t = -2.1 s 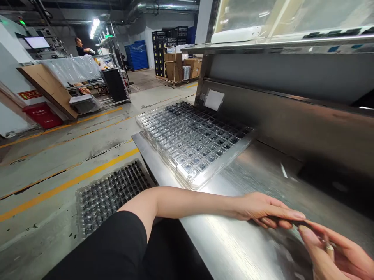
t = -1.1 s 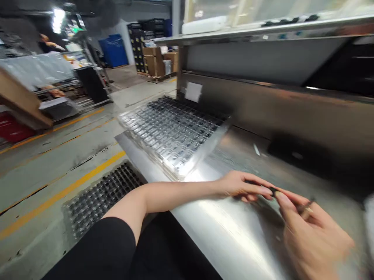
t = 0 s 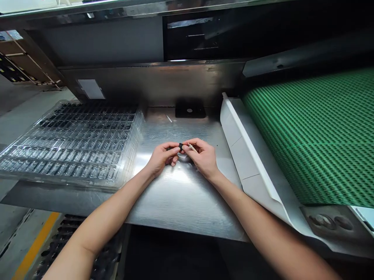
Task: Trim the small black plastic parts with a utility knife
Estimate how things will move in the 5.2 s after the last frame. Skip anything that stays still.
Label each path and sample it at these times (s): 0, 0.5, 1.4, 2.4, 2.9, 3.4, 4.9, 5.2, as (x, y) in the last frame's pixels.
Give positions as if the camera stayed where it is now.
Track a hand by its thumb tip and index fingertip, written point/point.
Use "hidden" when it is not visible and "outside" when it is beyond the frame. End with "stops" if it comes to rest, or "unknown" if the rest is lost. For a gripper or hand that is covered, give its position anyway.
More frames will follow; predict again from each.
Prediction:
small black plastic part: (181, 147) (179, 146) (175, 140) (175, 141) (176, 141) (174, 142) hidden hidden
left hand: (182, 148)/(182, 146) (181, 146)/(180, 143) (176, 141)/(178, 136) (176, 142)/(177, 136) (176, 142)/(178, 136) (177, 143)/(179, 138) (133, 124)/(137, 126) (84, 117)/(82, 119)

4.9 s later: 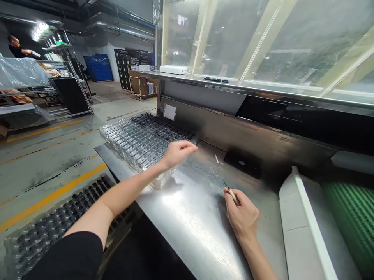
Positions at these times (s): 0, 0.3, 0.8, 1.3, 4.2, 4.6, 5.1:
small black plastic part: hidden hidden (171, 124) (225, 191) (226, 189) (225, 180) (225, 178)
left hand: (197, 147)/(196, 149) (160, 124)/(158, 125) (171, 116)/(173, 124) (229, 175)/(230, 199) (227, 190)/(228, 187) (227, 181)/(227, 178) (227, 180)/(227, 176)
right hand: (226, 190)/(226, 195) (222, 190)/(220, 193) (224, 189)/(223, 193) (223, 191)/(222, 184) unknown

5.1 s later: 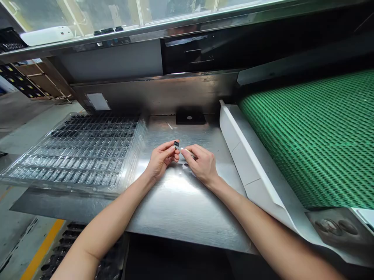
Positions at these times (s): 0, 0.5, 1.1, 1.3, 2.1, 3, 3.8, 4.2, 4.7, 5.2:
small black plastic part: (176, 145) (177, 144) (176, 145) (176, 145) (177, 145) (177, 145) (181, 150) (179, 151) (175, 153) hidden
left hand: (177, 146)/(178, 141) (176, 146)/(178, 141) (176, 146)/(178, 141) (176, 147)/(178, 141) (177, 147)/(178, 142) (176, 147)/(178, 142) (179, 151)/(182, 148) (179, 154)/(183, 151) (175, 147)/(176, 151) (114, 127)/(119, 122)

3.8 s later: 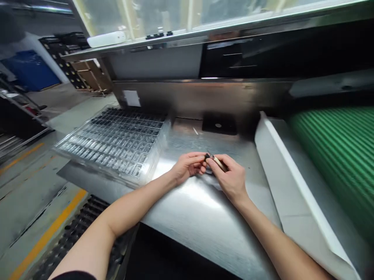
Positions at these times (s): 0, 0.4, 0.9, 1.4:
left hand: (206, 157)/(208, 155) (206, 160)/(208, 158) (204, 153)/(201, 156) (144, 122)/(148, 118)

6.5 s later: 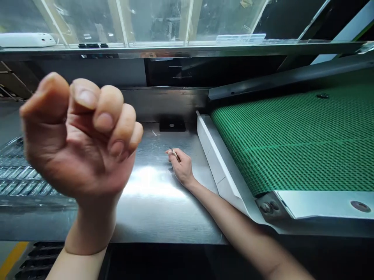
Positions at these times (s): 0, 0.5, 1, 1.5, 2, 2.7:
slim utility knife: (175, 154) (181, 149) (180, 149) stops
right hand: (170, 151)/(167, 154) (176, 146)/(171, 148) (175, 147)/(170, 150) stops

